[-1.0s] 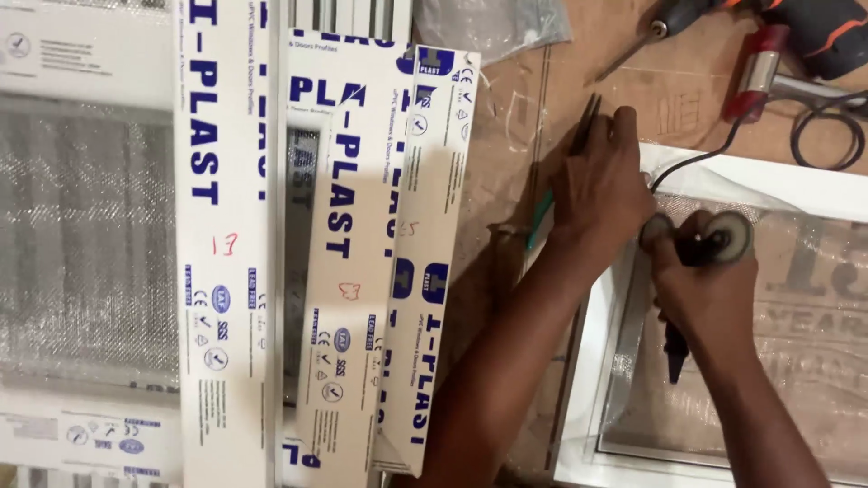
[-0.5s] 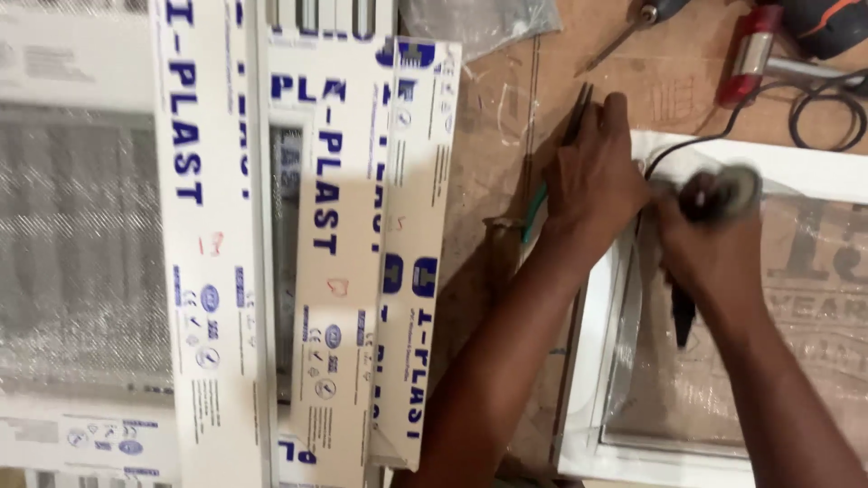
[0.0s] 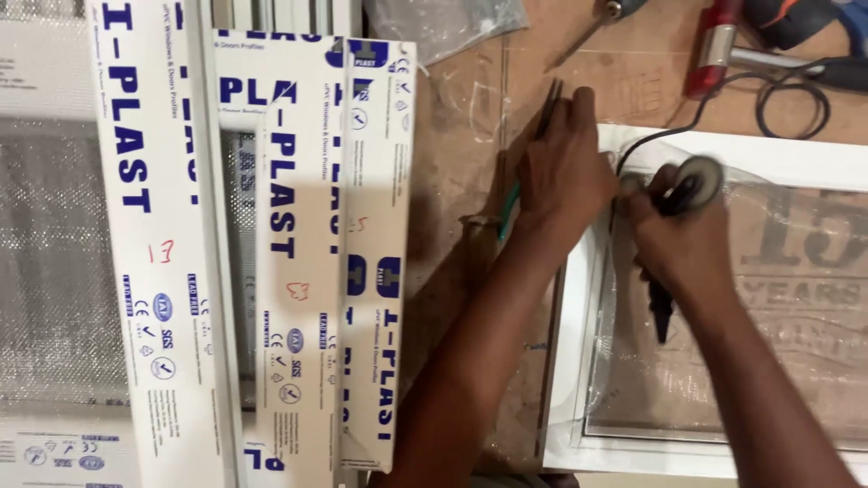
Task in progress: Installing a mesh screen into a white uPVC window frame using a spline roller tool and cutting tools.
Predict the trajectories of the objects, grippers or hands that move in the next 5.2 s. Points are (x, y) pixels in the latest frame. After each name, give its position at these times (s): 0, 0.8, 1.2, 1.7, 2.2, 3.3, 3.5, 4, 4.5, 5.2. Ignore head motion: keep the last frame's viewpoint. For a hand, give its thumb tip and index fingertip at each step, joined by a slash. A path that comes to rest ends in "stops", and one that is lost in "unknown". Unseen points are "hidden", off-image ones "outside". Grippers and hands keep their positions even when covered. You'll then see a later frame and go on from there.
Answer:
black double-wheel spline roller: (670, 197) (651, 459) (684, 298) (675, 181) (683, 165) outside outside (798, 423) outside outside
black rubber spline cord: (787, 98) (787, 98) (787, 98) (787, 98) (787, 98) (787, 98) (787, 98) (787, 98) (787, 98) (830, 60)
left hand: (608, 157)/(589, 105) (622, 161)/(606, 109) (613, 161)/(600, 116) (596, 151)/(584, 107) (597, 149)/(587, 97) (638, 151)/(628, 112) (660, 195)/(660, 151) (826, 404)/(823, 349) (771, 385)/(765, 349) outside
right hand: (626, 183)/(646, 207) (613, 438)/(621, 447) (631, 291)/(644, 305) (622, 173)/(645, 190) (635, 173)/(657, 187) outside outside (783, 400)/(773, 391) outside outside

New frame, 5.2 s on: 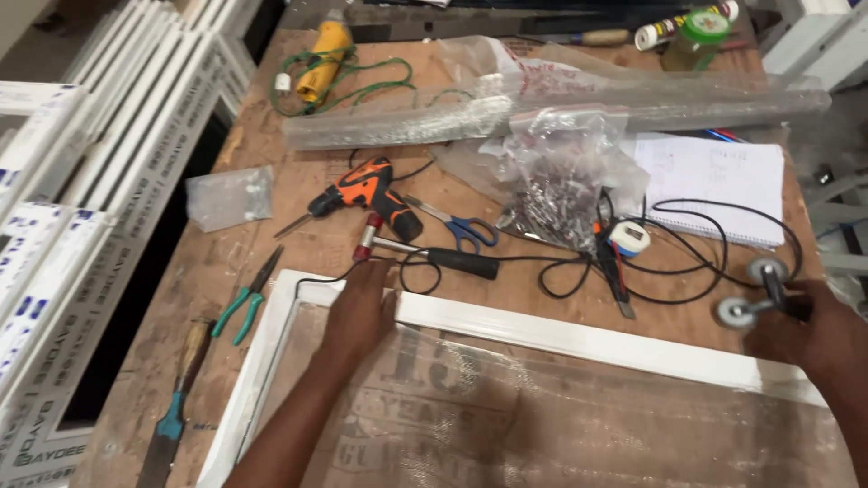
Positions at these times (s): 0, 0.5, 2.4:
black double-wheel spline roller: (768, 298) (571, 215) (610, 239)
black rubber spline cord: (422, 268) (433, 270) (634, 323)
left hand: (394, 293)/(390, 259) (396, 266)/(396, 256) outside
right hand: (766, 318)/(797, 296) (583, 236)/(587, 205) outside

